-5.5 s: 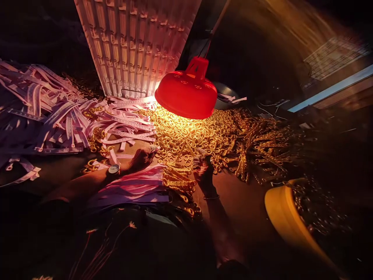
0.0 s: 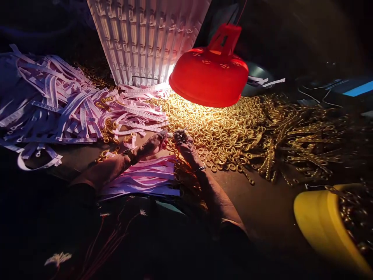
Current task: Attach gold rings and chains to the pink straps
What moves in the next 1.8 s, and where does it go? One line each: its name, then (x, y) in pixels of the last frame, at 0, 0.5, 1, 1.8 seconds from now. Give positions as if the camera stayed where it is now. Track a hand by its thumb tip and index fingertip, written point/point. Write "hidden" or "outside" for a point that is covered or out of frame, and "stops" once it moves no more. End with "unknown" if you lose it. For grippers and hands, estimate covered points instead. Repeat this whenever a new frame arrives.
pink strap: (165, 137) (166, 139) (156, 147) (135, 164)
gold ring with chain: (174, 136) (174, 136) (174, 135) (170, 177)
right hand: (176, 132)/(171, 136) (174, 134)/(171, 136) (174, 129)/(176, 136) (159, 181)/(166, 182)

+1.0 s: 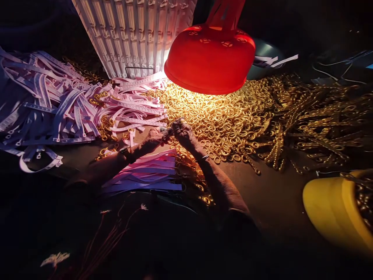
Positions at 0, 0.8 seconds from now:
pink strap: (154, 142) (133, 161)
gold ring with chain: (173, 128) (170, 173)
right hand: (172, 122)/(175, 130) (159, 178)/(166, 178)

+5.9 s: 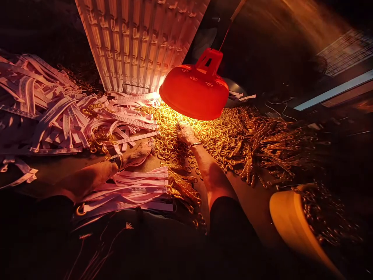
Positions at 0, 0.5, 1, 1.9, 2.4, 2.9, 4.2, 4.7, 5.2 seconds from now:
pink strap: hidden hidden (147, 151) (146, 153) (148, 151) (153, 148) stops
gold ring with chain: hidden hidden (165, 147) (171, 141) (161, 148) (169, 149) (162, 151) (160, 151) (173, 142)

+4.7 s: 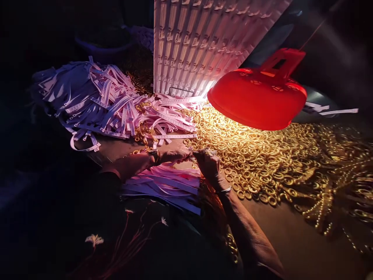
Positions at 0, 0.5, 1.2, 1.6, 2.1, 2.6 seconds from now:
pink strap: (190, 147) (192, 147) (192, 149) (193, 149) (161, 159) (160, 169)
gold ring with chain: (196, 153) (213, 147) (202, 151) (206, 146) (198, 184) (195, 192)
right hand: (195, 151)/(198, 158) (217, 139)/(216, 147) (205, 143)/(204, 153) (205, 142)/(207, 151) (187, 191)/(192, 188) (184, 196)/(192, 201)

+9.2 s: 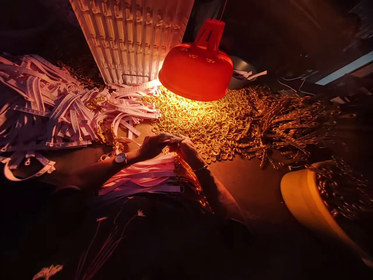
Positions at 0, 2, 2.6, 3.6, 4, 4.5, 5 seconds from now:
pink strap: (169, 139) (160, 133) (163, 137) (159, 138) (156, 142) (125, 161) (129, 172)
gold ring with chain: hidden (175, 129) (172, 135) (168, 137) (167, 139) (174, 170) (170, 183)
left hand: (168, 142)/(172, 139) (166, 127)/(165, 131) (171, 133)/(161, 138) (168, 138)/(162, 140) (170, 140)/(164, 144) (171, 175)/(165, 175) (167, 188)/(164, 192)

